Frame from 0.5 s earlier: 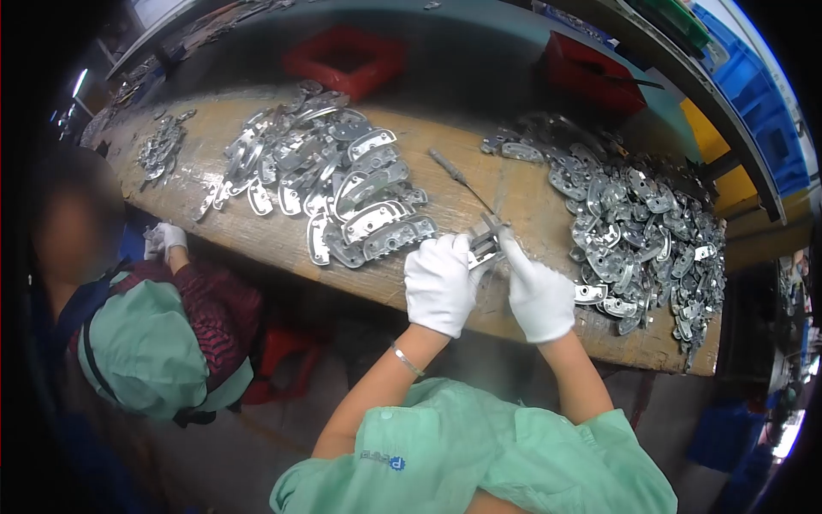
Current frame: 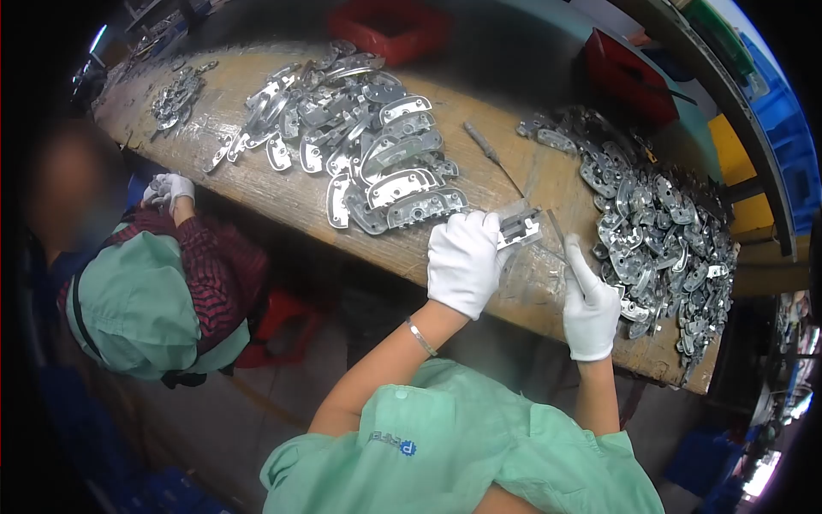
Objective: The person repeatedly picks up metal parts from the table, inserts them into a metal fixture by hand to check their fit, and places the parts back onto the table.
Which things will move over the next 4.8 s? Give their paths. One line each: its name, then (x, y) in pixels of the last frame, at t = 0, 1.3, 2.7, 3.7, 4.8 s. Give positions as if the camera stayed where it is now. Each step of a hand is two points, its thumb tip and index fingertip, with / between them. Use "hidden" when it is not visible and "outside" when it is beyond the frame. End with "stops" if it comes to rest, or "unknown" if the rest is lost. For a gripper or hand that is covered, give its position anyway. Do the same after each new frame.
thin metal hand file: (559, 231) (503, 240) (500, 228) (525, 224) (597, 278)
curved metal plate: (516, 225) (510, 225) (510, 223) (505, 224) (424, 178)
curved metal plate: (632, 311) (632, 311) (632, 311) (632, 311) (595, 289)
left hand: (508, 246)/(493, 223) (495, 249)/(478, 229) (494, 251)/(477, 232) (499, 251)/(474, 233) (436, 196)/(421, 176)
right hand: (565, 273)/(565, 238) (521, 283)/(507, 244) (518, 271)/(503, 233) (539, 269)/(533, 231) (591, 297)/(601, 280)

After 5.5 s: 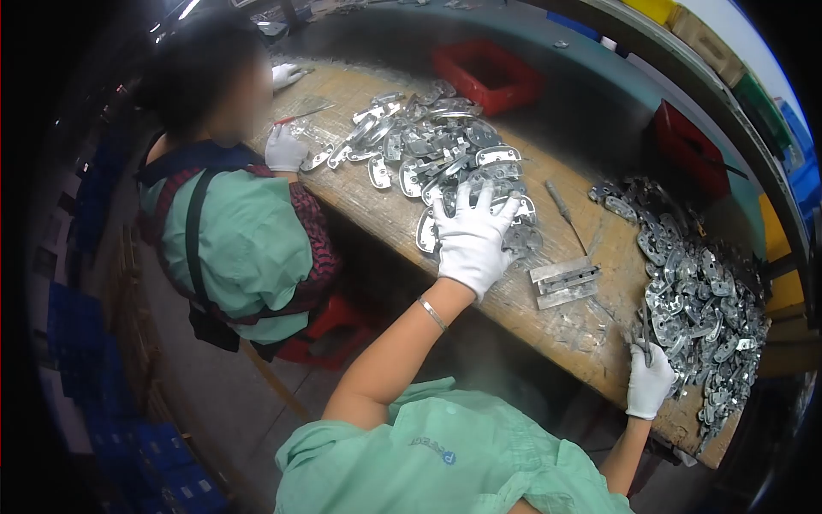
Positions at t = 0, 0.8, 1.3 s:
thin metal hand file: (618, 323) (574, 282) (609, 306)
curved metal plate: (645, 342) (581, 278) (582, 277)
left hand: (523, 251)/(517, 194) (568, 319)/(558, 269) (568, 310)/(556, 297)
right hand: (636, 348)/(640, 344) (588, 310)/(590, 306) (615, 308)/(607, 296)

